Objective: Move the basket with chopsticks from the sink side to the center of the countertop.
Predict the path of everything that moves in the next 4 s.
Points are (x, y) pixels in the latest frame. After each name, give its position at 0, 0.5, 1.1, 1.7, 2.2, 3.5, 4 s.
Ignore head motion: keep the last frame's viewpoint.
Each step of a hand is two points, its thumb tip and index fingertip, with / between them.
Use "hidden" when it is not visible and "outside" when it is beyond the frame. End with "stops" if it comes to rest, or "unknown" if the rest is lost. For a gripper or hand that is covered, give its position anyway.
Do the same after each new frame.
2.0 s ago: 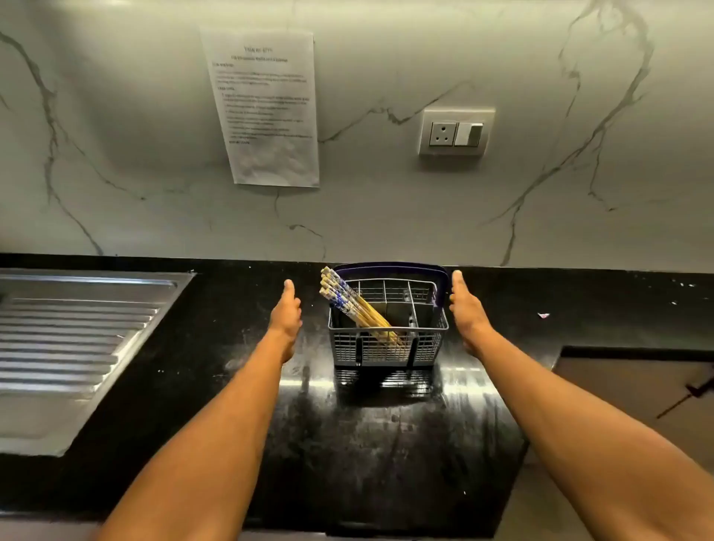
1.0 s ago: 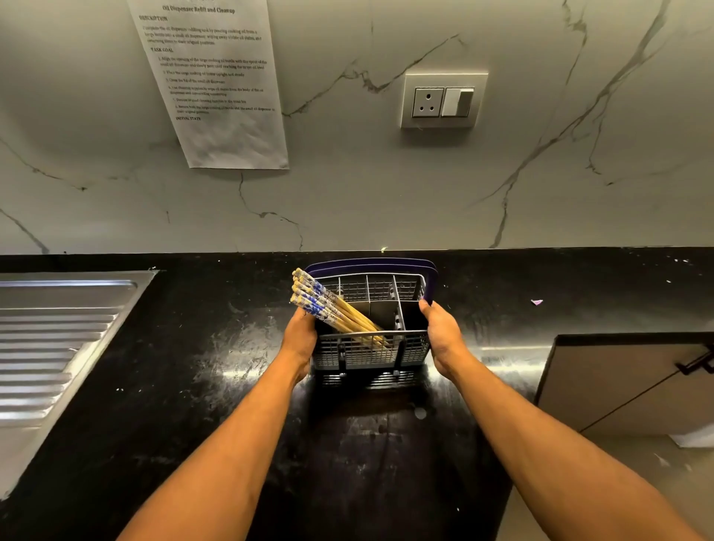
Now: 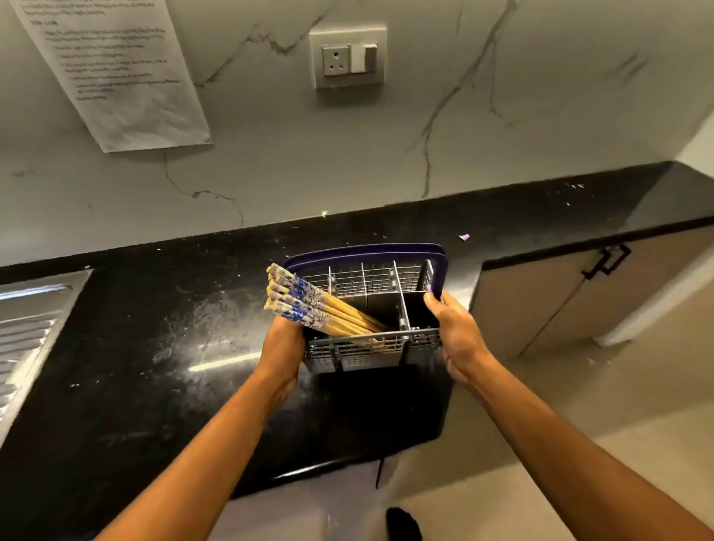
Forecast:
gray cutlery basket with purple handle: (369, 315) (454, 495) outside hidden hidden hidden hidden
left hand: (310, 316)/(330, 311) (378, 453)/(400, 454) outside unknown
right hand: (424, 293)/(410, 282) outside/(552, 512) unknown

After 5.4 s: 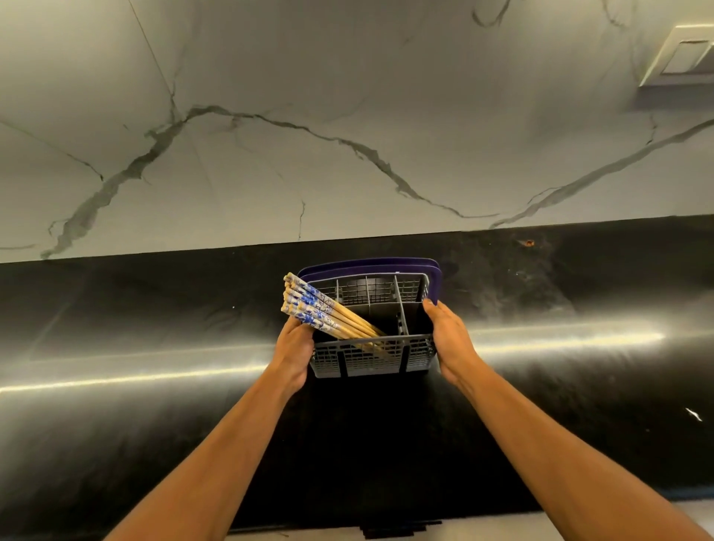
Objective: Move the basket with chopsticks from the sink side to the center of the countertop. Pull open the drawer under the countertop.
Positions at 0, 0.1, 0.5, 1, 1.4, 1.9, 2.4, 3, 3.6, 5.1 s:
kitchen drawer with black handle: (398, 522) (398, 522) (398, 522) (398, 522) (398, 522) (398, 522) (398, 522) (398, 522) (399, 524) outside
left hand: (321, 321)/(334, 314) (321, 318)/(333, 311) (319, 310)/(331, 302) (313, 308)/(319, 297) (300, 330)/(283, 307) (308, 400)/(291, 359) outside/(303, 515) outside (398, 529)/(395, 515) outside
right hand: (425, 304)/(412, 300) (424, 301)/(411, 298) (421, 295)/(409, 289) (418, 293)/(413, 284) (434, 318)/(438, 307) (430, 402)/(443, 370) outside/(441, 531) outside outside/(398, 520) outside

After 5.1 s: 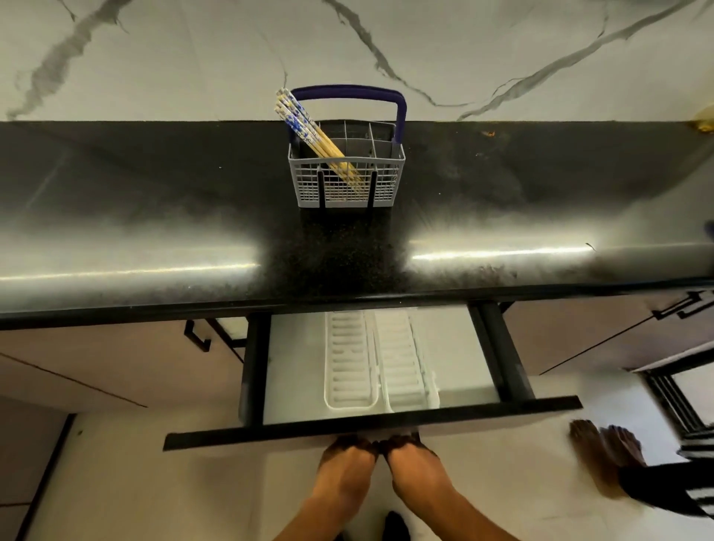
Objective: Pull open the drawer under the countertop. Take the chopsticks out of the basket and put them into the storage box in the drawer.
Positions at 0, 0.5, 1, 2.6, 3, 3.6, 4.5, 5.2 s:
kitchen drawer with black handle: (377, 424) (402, 519) (395, 365) stops
left hand: (380, 445)/(385, 426) (464, 524)/(468, 508) (346, 509)/(353, 488) unknown
right hand: (386, 461)/(380, 444) outside/(430, 519) (433, 508)/(414, 477) unknown

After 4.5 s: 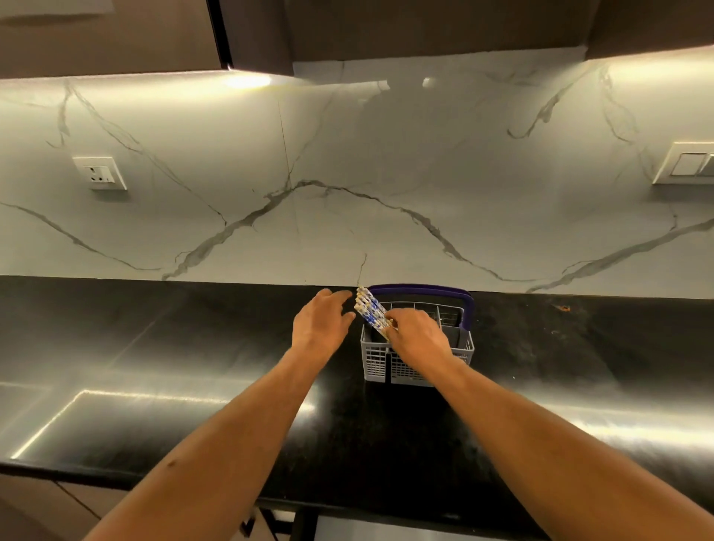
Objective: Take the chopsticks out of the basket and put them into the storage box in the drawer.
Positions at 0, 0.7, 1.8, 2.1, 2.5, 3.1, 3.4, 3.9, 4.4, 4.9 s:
pair of wooden chopsticks with blue-white tops: hidden (388, 329) (413, 303) (428, 364) (442, 439) outside outside outside outside outside
left hand: (354, 309)/(350, 288) (365, 302)/(364, 294) (401, 233)/(404, 226) (417, 287)/(417, 264) (433, 349)/(435, 325) (451, 492)/(454, 464) outside/(466, 533) outside outside outside
right hand: (384, 324)/(385, 323) (379, 318)/(380, 323) (414, 334)/(405, 333) (428, 395)/(418, 397) (440, 452)/(430, 458) outside outside outside outside outside

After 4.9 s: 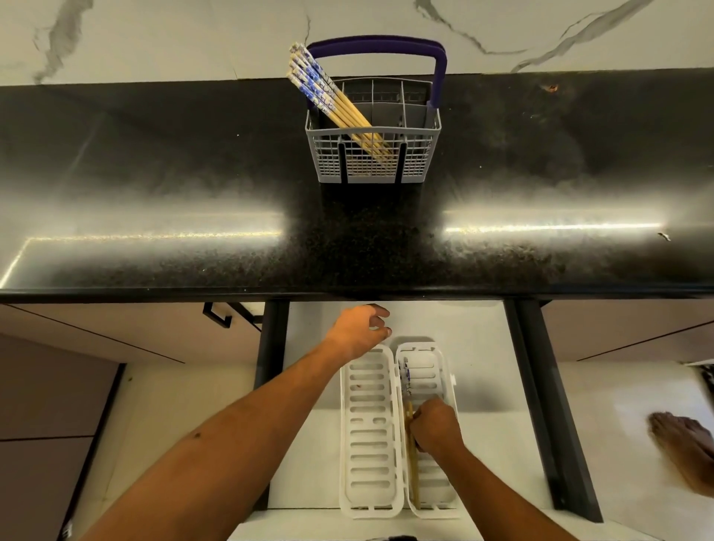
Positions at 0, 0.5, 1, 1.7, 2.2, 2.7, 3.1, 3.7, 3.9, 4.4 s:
pair of wooden chopsticks with blue-white tops: (409, 432) (406, 432) (408, 432) (407, 446) stops
pair of wooden chopsticks with blue-white tops: hidden hidden hidden hidden hidden hidden (330, 108) (327, 91) (325, 69) outside
left hand: (389, 331)/(386, 314) (387, 328)/(384, 312) (382, 327)/(379, 310) (379, 274)/(376, 257) (330, 152)/(324, 138) (295, 80)/(285, 72) (296, 80)/(287, 74) (301, 42)/(299, 33) (295, 3)/outside outside
right hand: (416, 423)/(417, 428) (416, 426)/(411, 428) (416, 425)/(412, 425) (408, 322)/(410, 323) (371, 181)/(372, 188) (325, 94)/(329, 98) (315, 89)/(316, 90) (310, 45)/(299, 37) (305, 6)/outside outside

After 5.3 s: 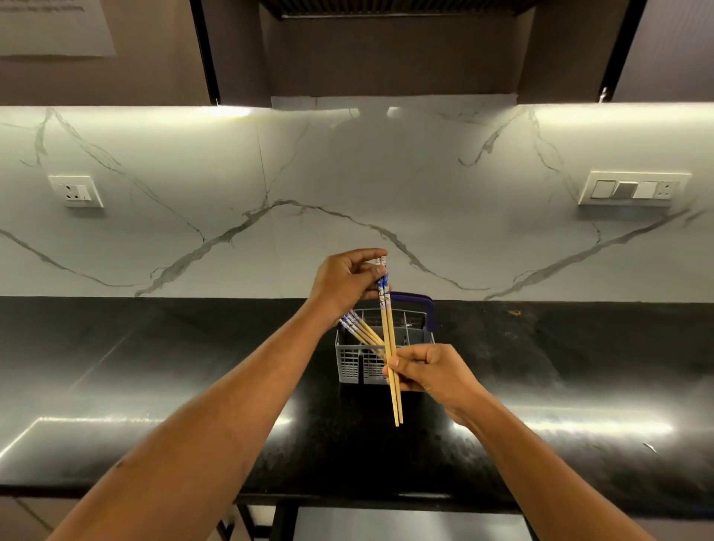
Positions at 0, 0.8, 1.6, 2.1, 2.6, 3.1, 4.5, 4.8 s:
pair of wooden chopsticks with blue-white tops: (390, 342) (420, 463) outside outside outside outside outside hidden
left hand: (380, 271)/(383, 253) (409, 384)/(411, 366) (396, 522)/(398, 522) (384, 525)/(388, 526) (386, 528)/(389, 530) (384, 535)/(386, 527) (372, 389)/(376, 389) (345, 332)/(349, 331)
right hand: (394, 362)/(385, 361) (419, 451)/(412, 456) outside outside outside outside (404, 401)/(405, 415) (381, 339)/(384, 342)

